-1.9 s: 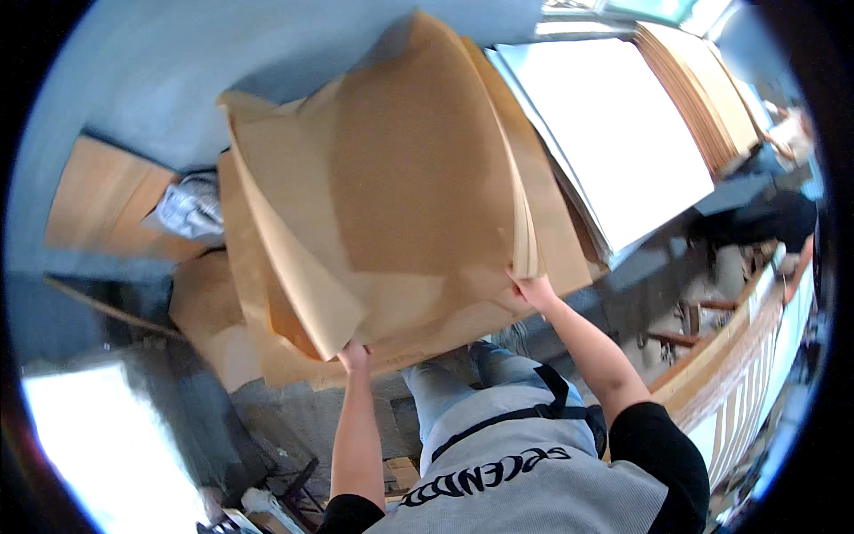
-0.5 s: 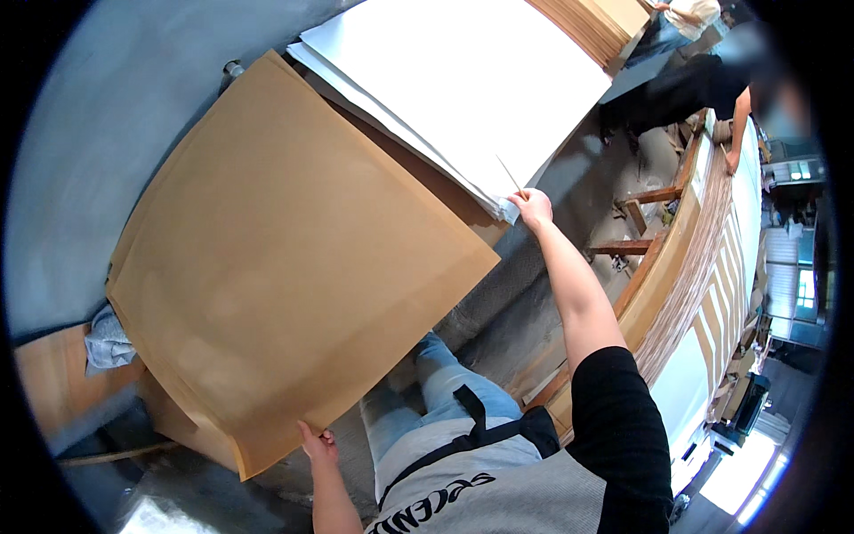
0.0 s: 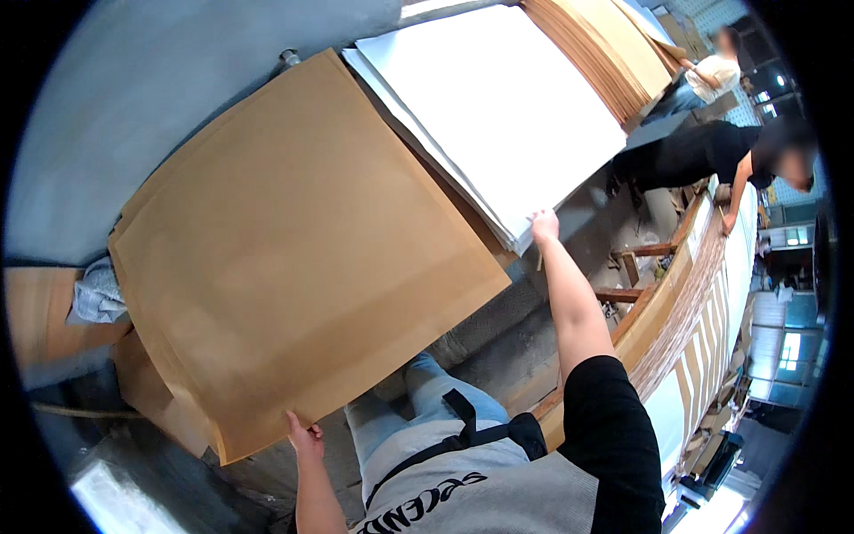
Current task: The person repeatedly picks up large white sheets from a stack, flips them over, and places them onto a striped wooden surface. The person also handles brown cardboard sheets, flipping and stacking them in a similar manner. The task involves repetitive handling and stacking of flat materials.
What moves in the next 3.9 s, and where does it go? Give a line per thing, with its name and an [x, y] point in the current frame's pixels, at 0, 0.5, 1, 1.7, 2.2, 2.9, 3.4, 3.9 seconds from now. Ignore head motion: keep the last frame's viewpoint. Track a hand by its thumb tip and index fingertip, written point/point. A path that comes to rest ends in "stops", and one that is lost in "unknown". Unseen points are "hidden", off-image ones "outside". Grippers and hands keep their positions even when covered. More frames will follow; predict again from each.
bunch of brown paper sheets: [300, 254] [264, 276] [174, 287] [209, 380] [211, 390] [229, 403] [203, 400] [220, 402]
large white sheet: [494, 113] [451, 119] [256, 326] [270, 300] [277, 290] [273, 314] [279, 317] [281, 331]
thin wooden stick: [540, 256] [485, 214] [245, 402] [394, 372] [490, 277] [507, 262] [499, 273] [515, 265]
left hand: [287, 413]/[301, 415] [302, 408]/[313, 407] [325, 405]/[334, 402] [323, 417]/[335, 416] [287, 433]/[287, 437] [284, 441]/[288, 442] [274, 450]/[276, 451] [291, 444]/[298, 446]
right hand: [534, 212]/[533, 214] [476, 191]/[472, 207] [261, 417]/[269, 412] [383, 361]/[387, 363] [486, 240]/[483, 244] [487, 224]/[483, 226] [483, 241]/[484, 248] [501, 251]/[502, 256]

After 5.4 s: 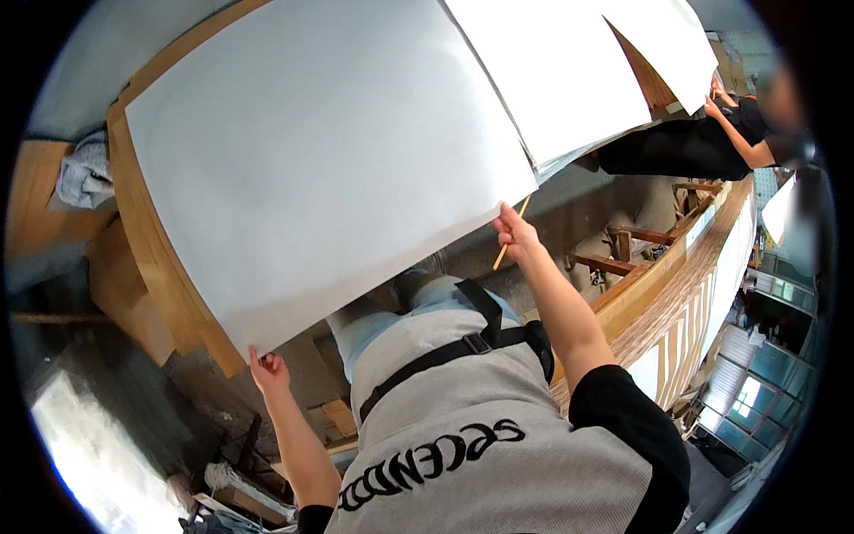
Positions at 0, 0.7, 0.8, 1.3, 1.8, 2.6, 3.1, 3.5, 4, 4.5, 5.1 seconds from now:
bunch of brown paper sheets: [147, 240] [159, 238] [158, 233] [140, 222] [508, 237] [725, 451] [709, 444] [652, 417] [649, 409] [651, 404] [648, 399]
large white sheet: [327, 167] [338, 157] [338, 157] [330, 139] [450, 136] [589, 474] [596, 511] [559, 454] [558, 446] [563, 439] [559, 436]
thin wooden stick: [511, 232] [494, 250] [493, 250] [484, 233] [508, 217] [488, 490] outside [444, 460] [428, 455] [420, 457] [412, 454]
left hand: [249, 348]/[259, 352] [270, 323]/[285, 323] [268, 324]/[283, 325] [245, 310]/[264, 320] [145, 185]/[155, 157] unknown
right hand: [504, 206]/[501, 211] [490, 216]/[484, 224] [494, 219]/[485, 225] [473, 226]/[469, 232] [495, 213]/[480, 217] outside outside [452, 470]/[450, 463] [440, 458]/[435, 453] [430, 457]/[430, 452] [422, 459]/[425, 453]

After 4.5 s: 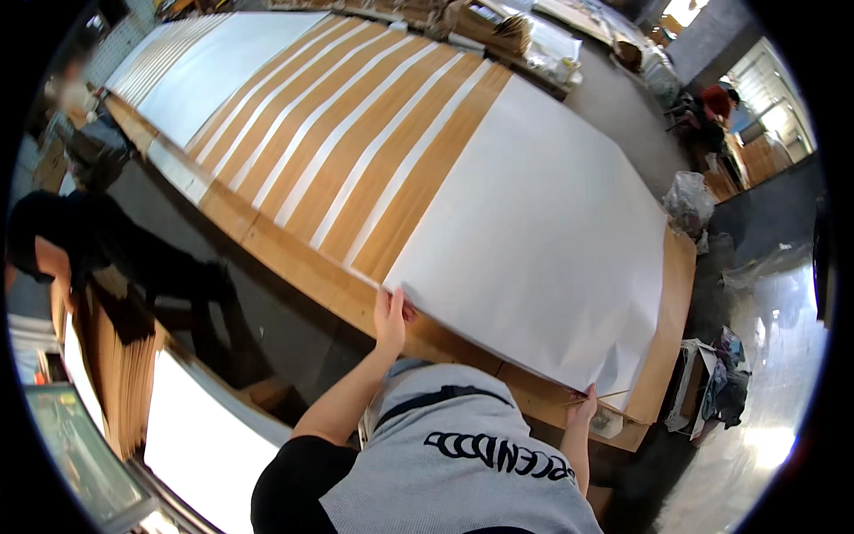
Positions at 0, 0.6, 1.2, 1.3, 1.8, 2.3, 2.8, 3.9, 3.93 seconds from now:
bunch of brown paper sheets: [431, 171] [430, 173] [433, 173] [431, 171] [425, 168] [417, 157] [410, 151] [415, 145] [415, 145]
large white sheet: [534, 234] [532, 241] [534, 243] [533, 236] [553, 256] [560, 281] [575, 280] [578, 295] [578, 295]
thin wooden stick: [596, 396] [595, 401] [594, 399] [586, 400] [594, 403] [603, 407] [589, 392] [620, 402] [618, 405]
left hand: [402, 292]/[406, 292] [387, 282]/[389, 290] [389, 283]/[391, 292] [388, 282]/[390, 291] [474, 334]/[480, 323] [473, 342]/[482, 330] [466, 338]/[474, 325] [572, 385]/[564, 387] [572, 384]/[564, 386]
right hand: [595, 385]/[590, 380] [599, 386]/[592, 381] [594, 387]/[590, 381] [593, 387]/[589, 381] [584, 386]/[582, 382] [600, 397]/[589, 399] [584, 391]/[570, 397] [617, 399]/[616, 391] [615, 401]/[615, 393]

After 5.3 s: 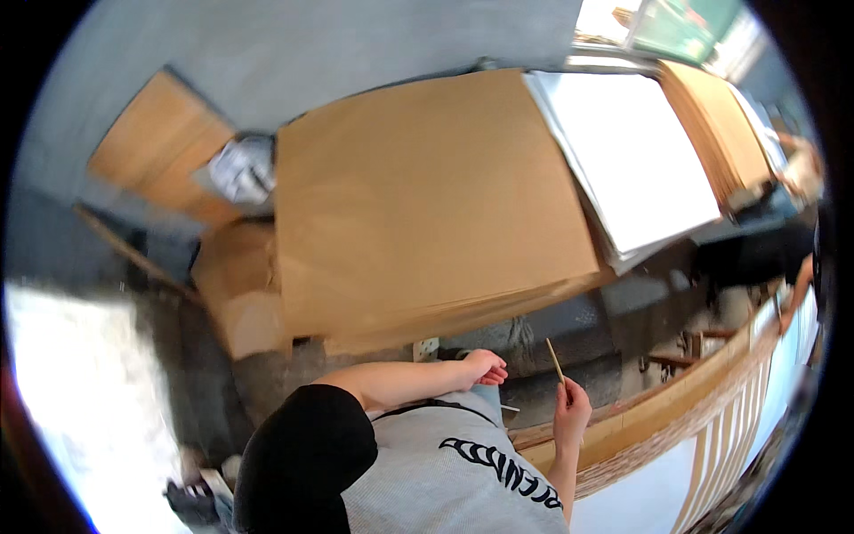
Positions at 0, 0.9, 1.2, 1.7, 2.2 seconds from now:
thin wooden stick: [558, 367] [457, 323] [507, 303] [483, 318] [468, 313]
bunch of brown paper sheets: [427, 200] [391, 212] [398, 209] [400, 193] [394, 202]
left hand: [499, 365]/[504, 366] [339, 313]/[341, 317] [344, 321]/[345, 324] [347, 321]/[346, 320] [334, 318]/[341, 320]
right hand: [563, 389]/[565, 383] [469, 324]/[472, 319] [496, 304]/[497, 299] [498, 325]/[500, 323] [470, 308]/[472, 305]

